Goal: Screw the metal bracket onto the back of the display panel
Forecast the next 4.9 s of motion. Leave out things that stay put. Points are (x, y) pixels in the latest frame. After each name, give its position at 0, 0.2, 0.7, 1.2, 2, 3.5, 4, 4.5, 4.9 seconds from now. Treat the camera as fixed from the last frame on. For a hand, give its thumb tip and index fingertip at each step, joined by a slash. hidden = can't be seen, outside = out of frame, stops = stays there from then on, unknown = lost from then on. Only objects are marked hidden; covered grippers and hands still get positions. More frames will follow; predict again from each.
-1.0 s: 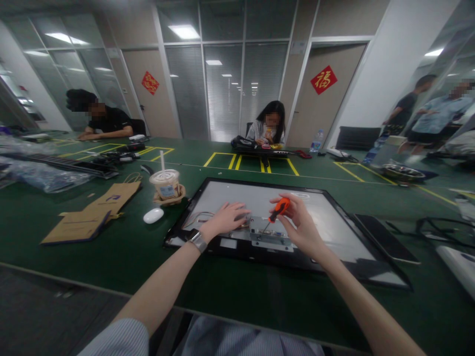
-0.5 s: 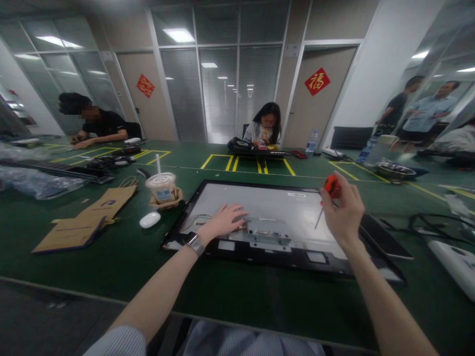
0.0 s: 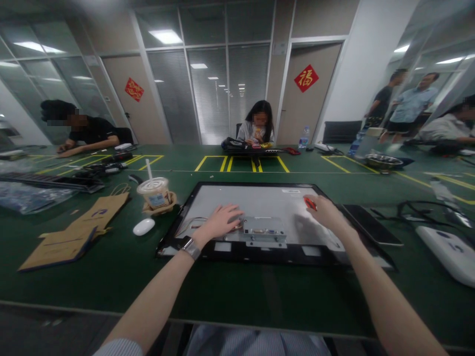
left hand: (239, 221)/(243, 213) (239, 222)/(243, 214) (250, 236)/(249, 215) (248, 229)/(248, 213) (249, 227)/(252, 212) (248, 238)/(247, 223) (249, 239)/(250, 222) (246, 220)/(247, 210) (247, 218)/(248, 211)
right hand: (309, 208)/(302, 200) (307, 211)/(301, 203) (282, 240)/(273, 218) (278, 230)/(273, 211) (277, 227)/(272, 210) (283, 238)/(274, 220) (283, 239)/(273, 220) (310, 217)/(317, 217) (303, 206)/(306, 210)

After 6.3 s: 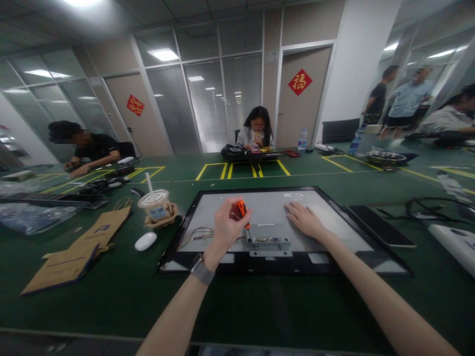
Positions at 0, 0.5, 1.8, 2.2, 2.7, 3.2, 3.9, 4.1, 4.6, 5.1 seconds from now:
orange and black screwdriver: (245, 219) (248, 219) (254, 223) (253, 223) (254, 222) (252, 220) (248, 216) (247, 216) (244, 216) (242, 216)
left hand: (249, 211)/(243, 202) (252, 212)/(245, 203) (263, 223)/(259, 209) (262, 223)/(259, 207) (262, 222)/(258, 205) (259, 217)/(253, 202) (252, 211)/(242, 196) (253, 210)/(242, 196) (250, 208)/(238, 194) (248, 207)/(237, 193)
right hand: (289, 215)/(284, 207) (289, 214)/(285, 207) (289, 215)/(285, 207) (289, 215)/(284, 207) (289, 215)/(285, 207) (291, 210)/(286, 208) (260, 245)/(257, 241) (259, 243)/(259, 245) (265, 247)/(259, 251) (264, 245)/(260, 249)

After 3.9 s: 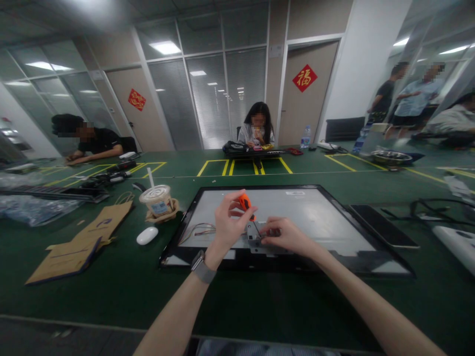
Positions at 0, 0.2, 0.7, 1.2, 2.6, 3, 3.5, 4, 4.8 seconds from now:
right hand: (261, 242)/(258, 238) (260, 239)/(260, 242) (266, 243)/(260, 248) (265, 241)/(261, 246) (260, 243)/(259, 249) stops

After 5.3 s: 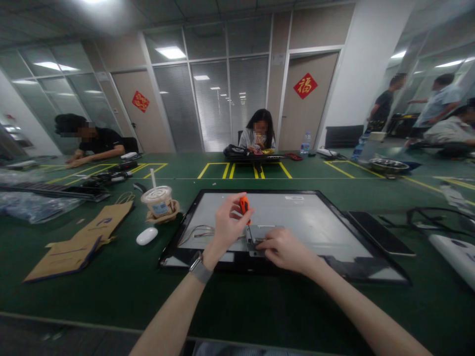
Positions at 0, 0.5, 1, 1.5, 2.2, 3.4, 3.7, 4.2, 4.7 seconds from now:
left hand: (252, 210)/(246, 196) (258, 215)/(253, 201) (258, 218)/(259, 202) (250, 208)/(253, 204) (251, 207)/(255, 205) (251, 206)/(257, 204) (247, 203)/(254, 205) (250, 205)/(255, 205) (251, 205)/(254, 208)
right hand: (268, 249)/(258, 252) (294, 216)/(286, 219) (295, 218)/(292, 211) stops

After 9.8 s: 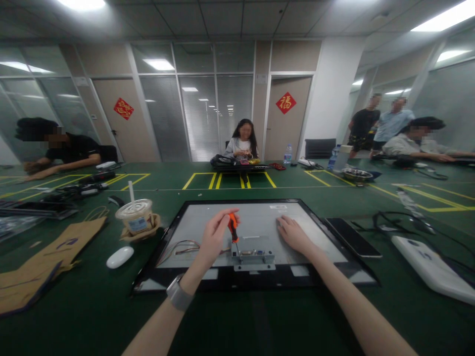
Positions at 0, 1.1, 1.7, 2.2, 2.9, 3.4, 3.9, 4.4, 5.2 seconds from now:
left hand: (232, 215)/(238, 214) (236, 220)/(241, 216) (238, 223)/(239, 217) (239, 221)/(241, 216) (235, 218)/(240, 215) (234, 215)/(240, 212) (232, 215)/(239, 213) (234, 218)/(242, 215) (246, 230)/(248, 213)

